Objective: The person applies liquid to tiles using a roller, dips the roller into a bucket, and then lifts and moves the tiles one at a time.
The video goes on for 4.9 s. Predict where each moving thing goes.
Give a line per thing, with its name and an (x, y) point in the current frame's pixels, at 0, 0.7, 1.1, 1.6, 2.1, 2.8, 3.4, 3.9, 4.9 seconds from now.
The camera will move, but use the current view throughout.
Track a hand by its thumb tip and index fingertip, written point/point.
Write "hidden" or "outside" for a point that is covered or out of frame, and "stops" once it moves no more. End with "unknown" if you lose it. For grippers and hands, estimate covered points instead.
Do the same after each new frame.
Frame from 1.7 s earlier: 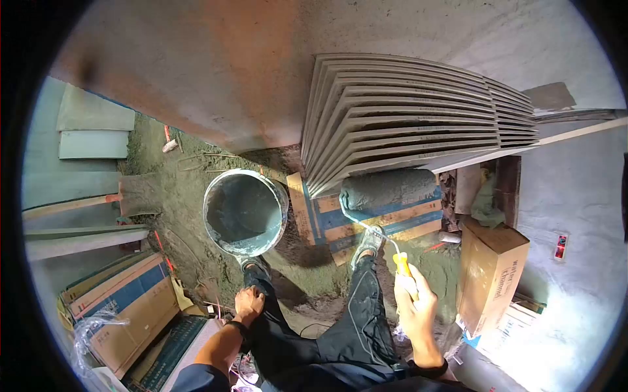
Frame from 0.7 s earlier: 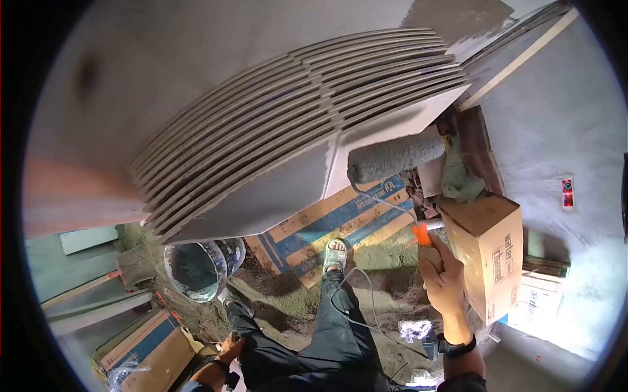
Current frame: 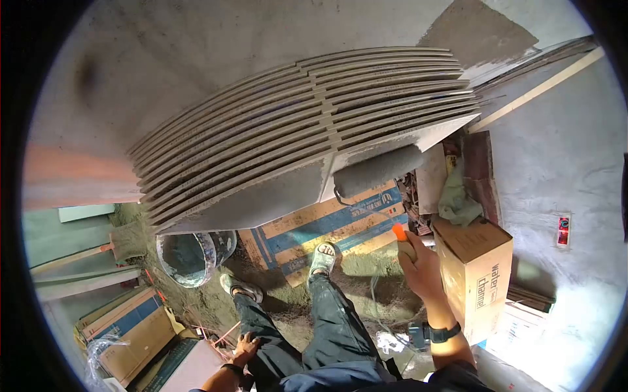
paint roller with orange handle: (379, 171) (354, 195) (263, 277) (157, 274) (194, 259) (186, 254) (186, 254) (166, 260) (348, 253)
left hand: (258, 341)/(252, 331) (260, 342)/(252, 333) (253, 342)/(247, 335) (220, 343)/(221, 337) (192, 337)/(194, 334) (190, 332)/(192, 330) (188, 332)/(189, 329) (196, 335)/(199, 333) (241, 363)/(242, 358)
right hand: (405, 252)/(408, 232) (366, 236)/(370, 227) (305, 310)/(305, 306) (168, 284)/(176, 279) (196, 260)/(200, 254) (189, 261)/(191, 256) (189, 262)/(193, 257) (178, 277)/(179, 269) (404, 365)/(412, 345)

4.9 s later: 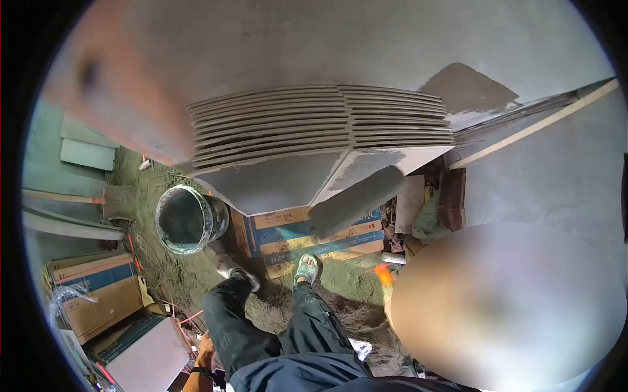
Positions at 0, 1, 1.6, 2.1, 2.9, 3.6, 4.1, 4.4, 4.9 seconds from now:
paint roller with orange handle: (357, 201) (381, 170) (363, 183) (346, 195) (333, 203) (358, 184) (383, 166) (393, 162) (427, 167)
left hand: (216, 333)/(217, 329) (236, 306)/(236, 307) (264, 301)/(264, 300) (312, 304)/(307, 298) (305, 295)/(302, 294) (287, 315)/(283, 314) (282, 318)/(278, 317) (285, 316)/(280, 314) (303, 318)/(294, 315)
right hand: (387, 295)/(394, 275) (390, 236)/(395, 223) (373, 230)/(377, 220) (352, 228)/(355, 221) (335, 226)/(338, 223) (365, 233)/(370, 223) (389, 236)/(395, 224) (400, 237)/(405, 224) (435, 229)/(438, 218)

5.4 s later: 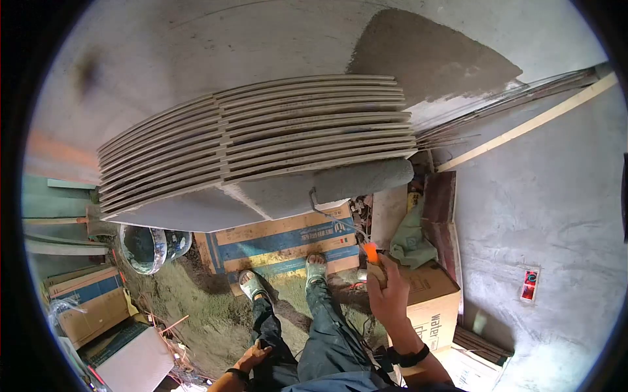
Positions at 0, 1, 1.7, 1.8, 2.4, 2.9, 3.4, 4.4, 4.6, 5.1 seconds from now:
paint roller with orange handle: (363, 179) (335, 203) (326, 211) (326, 211) (341, 203) (344, 193) (314, 192) (279, 198) (278, 197) (284, 209)
left hand: (272, 348)/(256, 339) (279, 336)/(270, 324) (258, 318)/(254, 310) (256, 316)/(252, 308) (255, 331)/(250, 322) (229, 326)/(227, 318) (212, 330)/(210, 322) (219, 330)/(218, 324) stops
right hand: (372, 277)/(382, 256) (341, 250)/(346, 239) (324, 238)/(330, 233) (323, 238)/(330, 233) (339, 254)/(346, 242) (343, 286)/(356, 268) (326, 304)/(337, 284) (305, 314)/(316, 293) (301, 309)/(312, 289) (296, 277)/(304, 263)

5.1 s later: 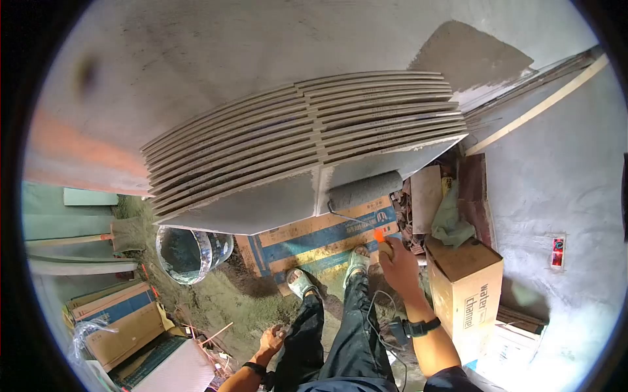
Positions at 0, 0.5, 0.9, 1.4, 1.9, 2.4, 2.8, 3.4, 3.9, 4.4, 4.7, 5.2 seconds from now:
paint roller with orange handle: (365, 191) (385, 198) (433, 187) (426, 163) (443, 164) (412, 177) (424, 185) (417, 186) (399, 196) (401, 195) (398, 196) (382, 203)
left hand: (285, 332)/(281, 326) (287, 327)/(282, 320) (301, 316)/(295, 310) (318, 309)/(312, 303) (302, 313)/(300, 306) (303, 312)/(299, 304) (315, 302)/(308, 296) (345, 293)/(340, 287) (346, 296)/(340, 292) (356, 293)/(346, 291) (362, 292)/(352, 290) (349, 300)/(338, 298)
right hand: (383, 253)/(388, 239) (396, 253)/(401, 240) (438, 253)/(432, 246) (421, 237)/(414, 229) (424, 224)/(421, 218) (402, 244)/(396, 237) (418, 219)/(412, 217) (417, 219)/(411, 217) (399, 212)/(396, 213) (401, 216)/(397, 216) (400, 219)/(395, 217) (383, 219)/(380, 218)

